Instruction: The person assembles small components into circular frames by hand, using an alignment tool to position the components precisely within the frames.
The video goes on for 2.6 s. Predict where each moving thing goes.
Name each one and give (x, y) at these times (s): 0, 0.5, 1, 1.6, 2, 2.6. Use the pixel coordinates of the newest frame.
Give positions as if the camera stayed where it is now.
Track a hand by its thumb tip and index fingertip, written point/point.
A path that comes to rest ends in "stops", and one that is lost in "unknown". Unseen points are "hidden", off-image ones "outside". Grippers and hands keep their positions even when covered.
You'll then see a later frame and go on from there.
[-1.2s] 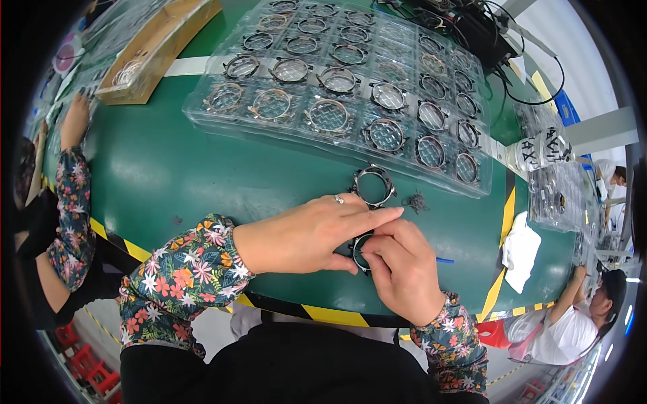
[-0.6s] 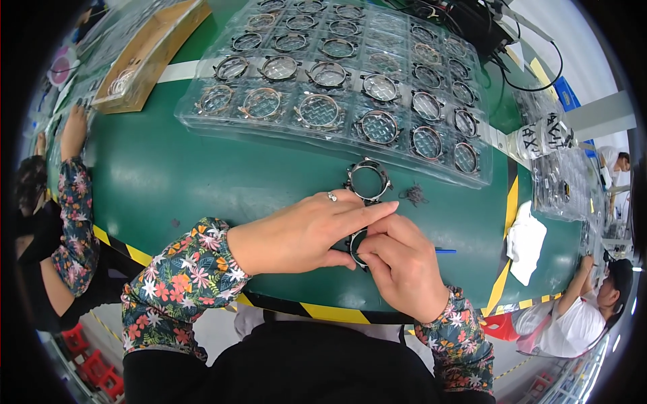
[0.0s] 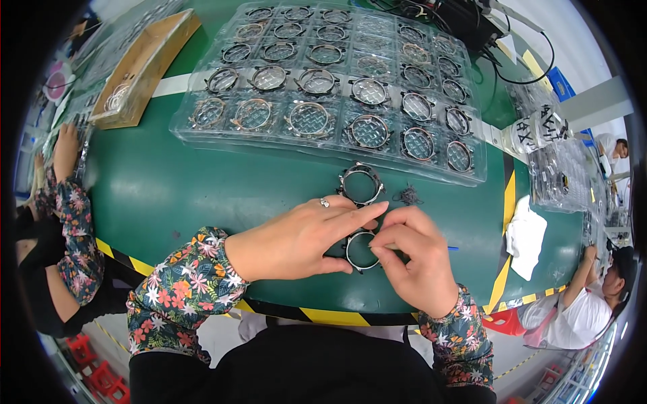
round metal watch case: (363, 250) (363, 250) (353, 249) (259, 182) (276, 185) (259, 186)
left hand: (350, 273)/(393, 204) (351, 278)/(399, 215) (348, 273)/(389, 215) (269, 205)/(267, 147) (291, 202)/(287, 152) (280, 195)/(273, 151)
right hand: (385, 246)/(384, 241) (419, 210)/(413, 197) (410, 216)/(408, 197) (402, 234)/(401, 228) (377, 272)/(371, 265) (366, 284)/(358, 283)

